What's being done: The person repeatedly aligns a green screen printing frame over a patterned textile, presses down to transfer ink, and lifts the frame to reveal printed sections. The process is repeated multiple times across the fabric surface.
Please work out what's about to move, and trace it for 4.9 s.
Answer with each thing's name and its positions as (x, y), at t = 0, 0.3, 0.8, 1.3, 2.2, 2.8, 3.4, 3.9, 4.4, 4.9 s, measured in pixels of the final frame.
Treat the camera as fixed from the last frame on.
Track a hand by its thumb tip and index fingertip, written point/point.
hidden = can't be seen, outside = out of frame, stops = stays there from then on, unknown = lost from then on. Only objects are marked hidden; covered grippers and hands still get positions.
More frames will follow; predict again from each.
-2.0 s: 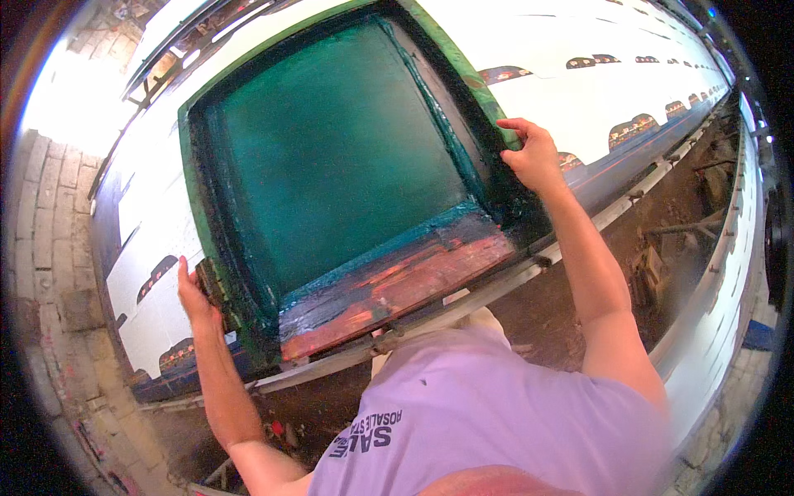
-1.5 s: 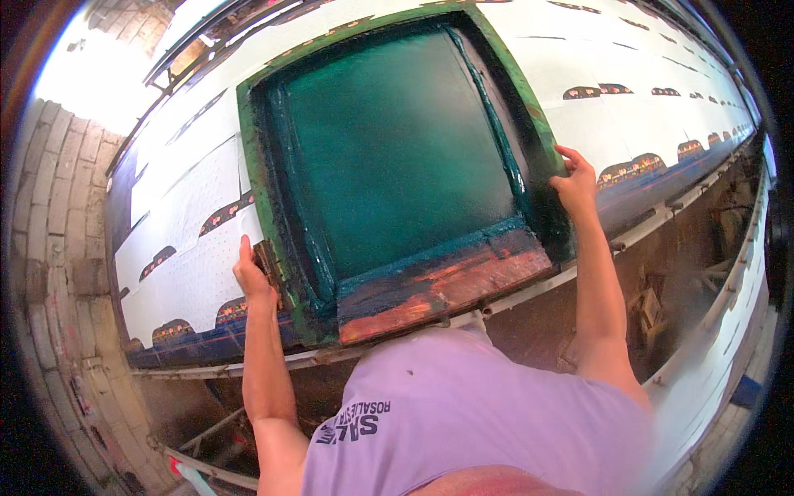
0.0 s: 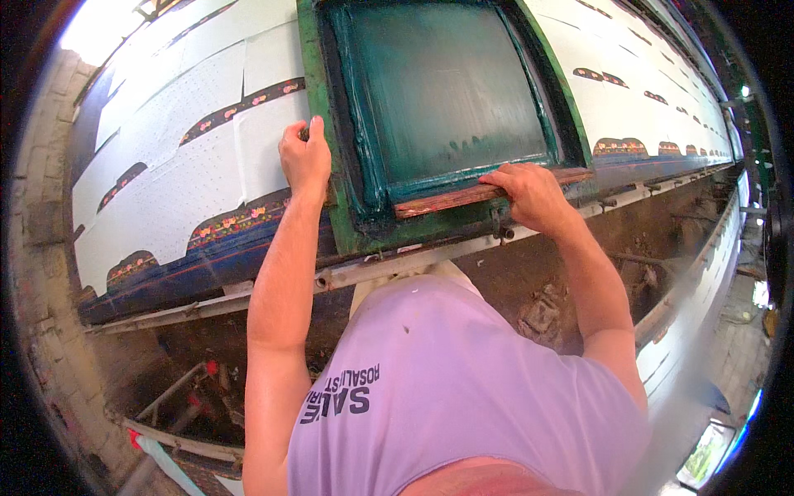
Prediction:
green screen printing frame: (447, 105) (447, 105) (447, 105) (447, 105) (447, 105) (447, 105) (443, 104) (455, 99) (447, 99) (496, 88)
wooden squeegee: (496, 191) (490, 196) (446, 69) outside (436, 19) (486, 161) (494, 206) (499, 199) stops
left hand: (315, 117)/(304, 125) (319, 117)/(305, 123) (310, 128)/(296, 133) (295, 142)/(278, 146) (298, 131)/(283, 135) (314, 115)/(295, 119) (273, 131)/(272, 139) (257, 139)/(252, 159) (260, 134)/(271, 170) (276, 106)/(314, 133)
right hand: (510, 193)/(487, 177) (500, 196)/(477, 179) (451, 69)/(431, 59) outside (441, 21)/(417, 14) (494, 163)/(474, 154) (501, 230)/(489, 199) (564, 139)/(572, 113) (562, 136)/(568, 109) (595, 114)/(594, 99)

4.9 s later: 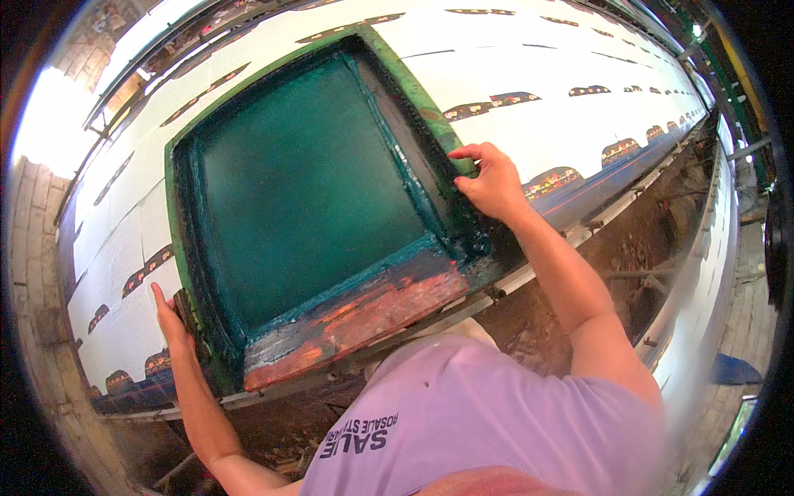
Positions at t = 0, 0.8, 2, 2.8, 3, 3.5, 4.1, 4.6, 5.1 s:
green screen printing frame: (316, 205) (478, 134) (512, 136) stops
wooden squeegee: (360, 320) (360, 320) (567, 215) (572, 196) (550, 157) (480, 64) (476, 41) (491, 63) (559, 157)
left hand: (154, 284)/(189, 293) (339, 174)/(383, 187) (418, 165)/(425, 180) (445, 158)/(417, 162) (439, 162)/(415, 165) (418, 184)/(403, 183) (409, 195)/(397, 194) (410, 182)/(398, 181) (419, 165)/(413, 171)
right hand: (459, 179)/(454, 157) (588, 144)/(585, 133) (597, 206)/(587, 197) (577, 194)/(563, 184) (556, 157)/(541, 148) (485, 66)/(471, 60) (485, 46)/(474, 44) (495, 65)/(477, 61) (560, 160)/(549, 157)

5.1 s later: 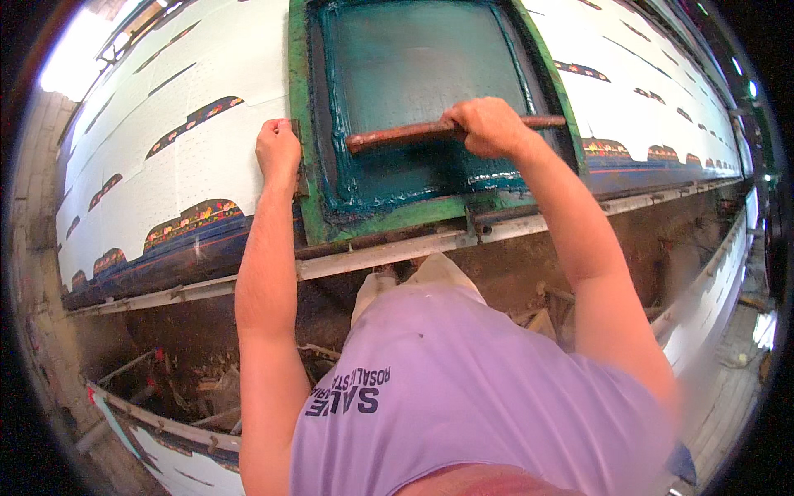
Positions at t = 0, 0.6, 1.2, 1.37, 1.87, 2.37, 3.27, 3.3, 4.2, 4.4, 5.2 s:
green screen printing frame: (428, 99) (431, 97) (430, 91) (426, 96) (429, 95) (506, 82) (590, 102) (590, 100) (605, 106) stops
wooden squeegee: (459, 128) (469, 197) (483, 191) (483, 191) (483, 191) (483, 191) (483, 191) (483, 191) (483, 191) (607, 190) (644, 171)
left hand: (284, 121)/(285, 126) (276, 117)/(277, 122) (247, 134)/(242, 150) (244, 141)/(240, 157) (246, 128)/(260, 161) (308, 68)/(350, 101) (543, 81)/(545, 104) (546, 82)/(545, 105) (548, 83)/(547, 105) (547, 85)/(546, 104) (566, 86)/(548, 95)
right hand: (468, 132)/(453, 126) (459, 222)/(453, 184) (553, 134)/(562, 108) (548, 133)/(558, 105) (557, 128)/(560, 100) (612, 110)/(610, 91) (656, 141)/(655, 128) (656, 141)/(655, 128) (660, 188)/(660, 172) (659, 182)/(656, 170) (650, 171)/(644, 159)

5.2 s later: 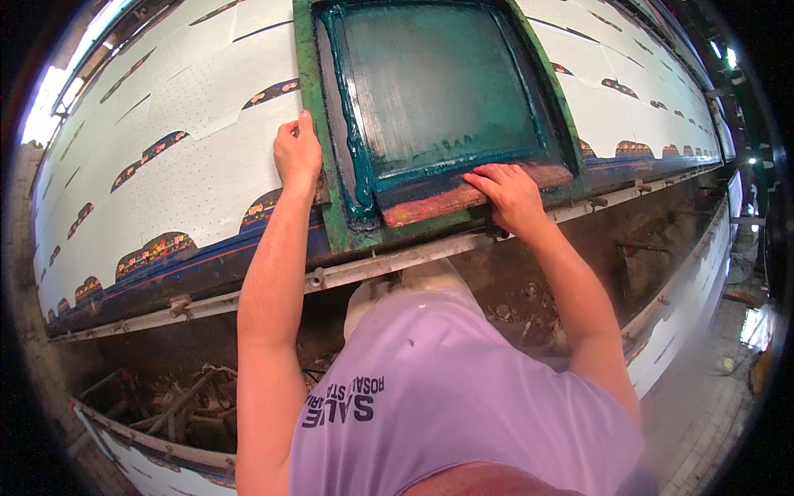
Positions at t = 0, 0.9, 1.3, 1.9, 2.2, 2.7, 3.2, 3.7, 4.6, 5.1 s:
green screen printing frame: (437, 102) (437, 102) (437, 102) (437, 102) (437, 102) (431, 102) (432, 103) (421, 102) (409, 99) (405, 106)
wooden squeegee: (480, 192) (413, 1) outside (439, 37) (471, 117) (488, 203) (541, 178) stops
left hand: (302, 111)/(300, 126) (278, 142)/(273, 152) (277, 144)/(273, 156) (280, 134)/(283, 142) (287, 124)/(289, 132) (280, 125)/(279, 128) (256, 142)/(251, 153) (244, 157)/(236, 176) (234, 166)/(227, 187) (233, 165)/(236, 189)
right hand: (490, 191)/(470, 176) (419, 3)/outside outside (443, 41)/(425, 38) (476, 120)/(461, 113) (472, 224)/(468, 186) (566, 112)/(566, 96) (545, 44)/(543, 35) (537, 37)/(540, 27) (515, 37)/(513, 24)

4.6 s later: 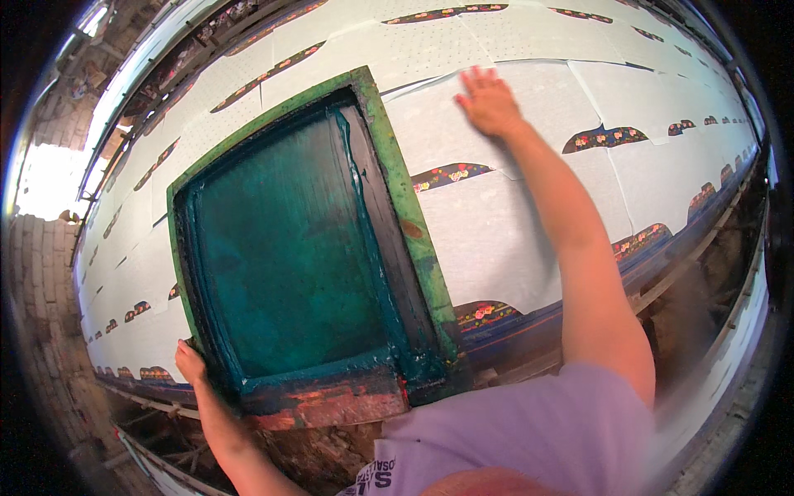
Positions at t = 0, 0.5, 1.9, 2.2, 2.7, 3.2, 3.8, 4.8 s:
green screen printing frame: (295, 254) (298, 257) (274, 232) (269, 246) (278, 272) (302, 247) (339, 216) (341, 235)
left hand: (178, 336)/(184, 342) (183, 327)/(193, 340) (164, 343)/(176, 346) (164, 338)/(176, 344) (150, 324)/(170, 329) (154, 316)/(180, 313) (190, 295)/(210, 294) (210, 289)/(228, 300)
right hand: (457, 97)/(465, 72) (411, 118)/(410, 93) (523, 147)/(527, 129) (464, 274)/(450, 257) (494, 273)/(462, 245) (525, 265)/(506, 229) (567, 265)/(552, 237) (428, 397)/(415, 385)

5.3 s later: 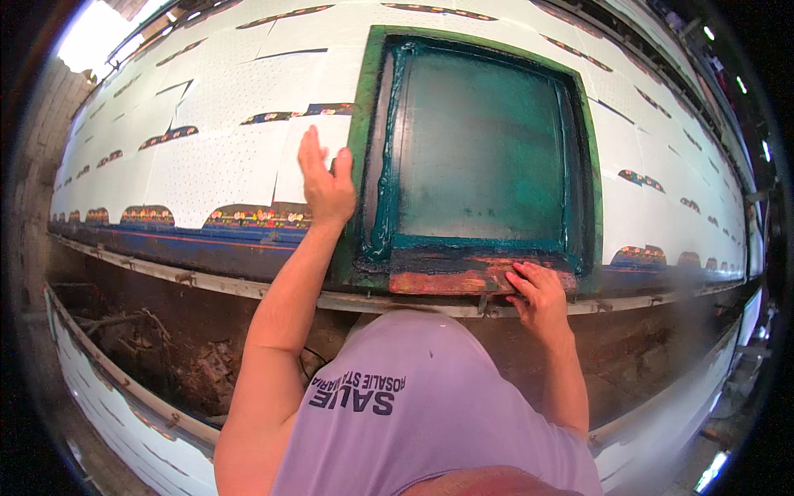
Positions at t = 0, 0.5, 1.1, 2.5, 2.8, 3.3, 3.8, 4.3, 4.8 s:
wooden squeegee: (484, 277) (484, 255) (486, 253) (487, 63) (488, 77) (487, 58) (492, 71) (497, 200) (492, 281)
left hand: (343, 150)/(311, 127) (368, 152)/(332, 127) (374, 151)/(355, 143) (352, 166)/(344, 160) (350, 167)/(343, 161) (354, 171)/(342, 163) (346, 163)/(342, 159) (351, 148)/(347, 154) (356, 140)/(348, 152)
right hand: (514, 298)/(512, 274) (526, 260)/(508, 239) (512, 253)/(495, 238) (488, 69)/(474, 56) (490, 84)/(477, 71) (490, 62)/(476, 51) (496, 77)/(482, 69) (500, 206)/(486, 192) (464, 293)/(474, 256)

